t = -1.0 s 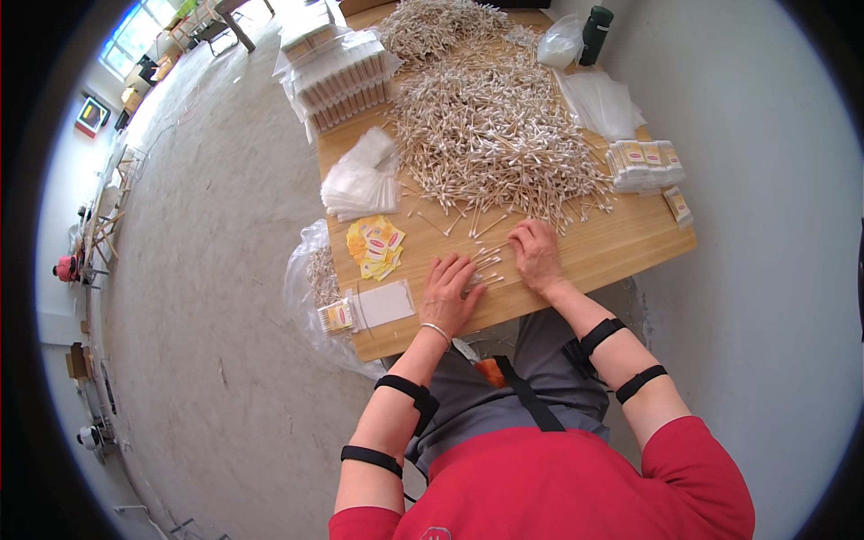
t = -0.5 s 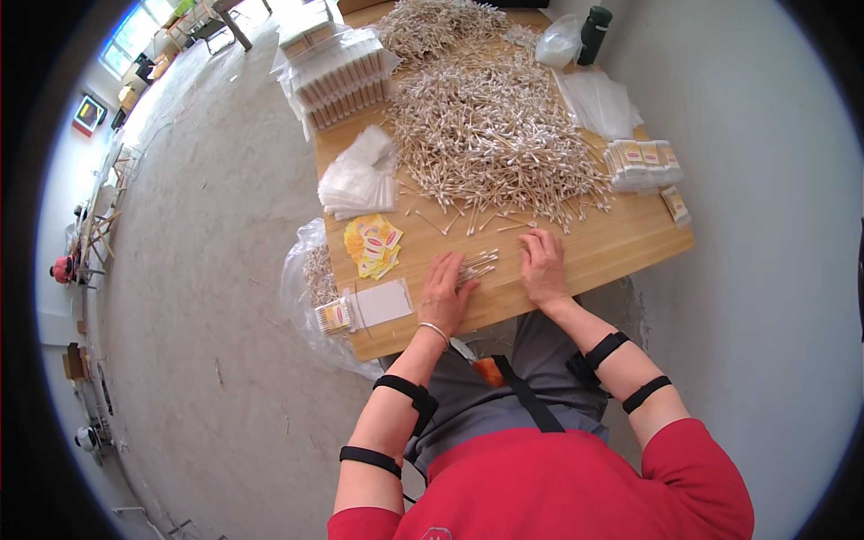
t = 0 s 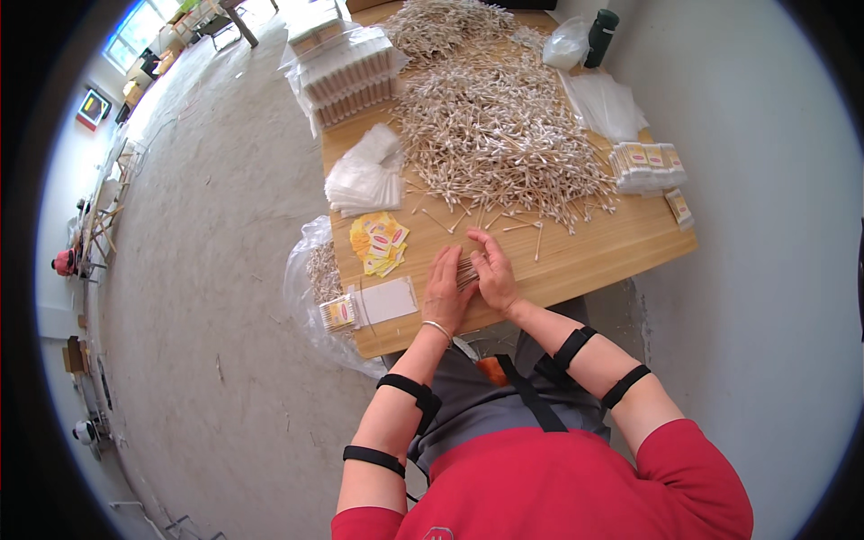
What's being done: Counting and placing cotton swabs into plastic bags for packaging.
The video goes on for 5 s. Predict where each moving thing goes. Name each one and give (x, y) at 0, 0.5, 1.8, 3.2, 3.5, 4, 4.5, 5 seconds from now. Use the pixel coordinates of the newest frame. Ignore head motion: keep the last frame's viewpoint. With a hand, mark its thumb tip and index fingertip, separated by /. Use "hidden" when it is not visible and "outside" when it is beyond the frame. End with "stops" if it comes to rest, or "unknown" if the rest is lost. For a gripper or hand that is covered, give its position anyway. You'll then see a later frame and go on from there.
small bunch of cotton swabs: (467, 269) (451, 276) (462, 269) (454, 272) (454, 273) stops
left hand: (473, 283)/(457, 247) (426, 260)/(428, 246) (415, 257)/(421, 242) (420, 257)/(427, 241) (415, 261)/(422, 242) stops
right hand: (474, 254)/(468, 234) (449, 304)/(459, 254) (472, 265)/(482, 232) (466, 258)/(467, 229) (463, 262)/(464, 231) (454, 281)/(458, 238) (453, 277)/(467, 236) unknown

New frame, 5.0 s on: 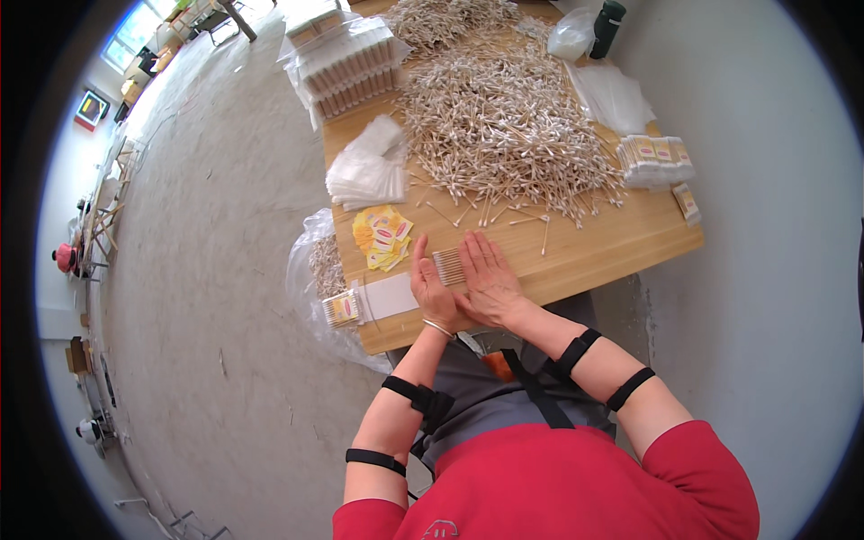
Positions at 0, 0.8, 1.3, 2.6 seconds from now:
left hand: (416, 256)/(424, 235) (449, 285)/(442, 261) (471, 311)/(456, 279) (474, 297)/(448, 265)

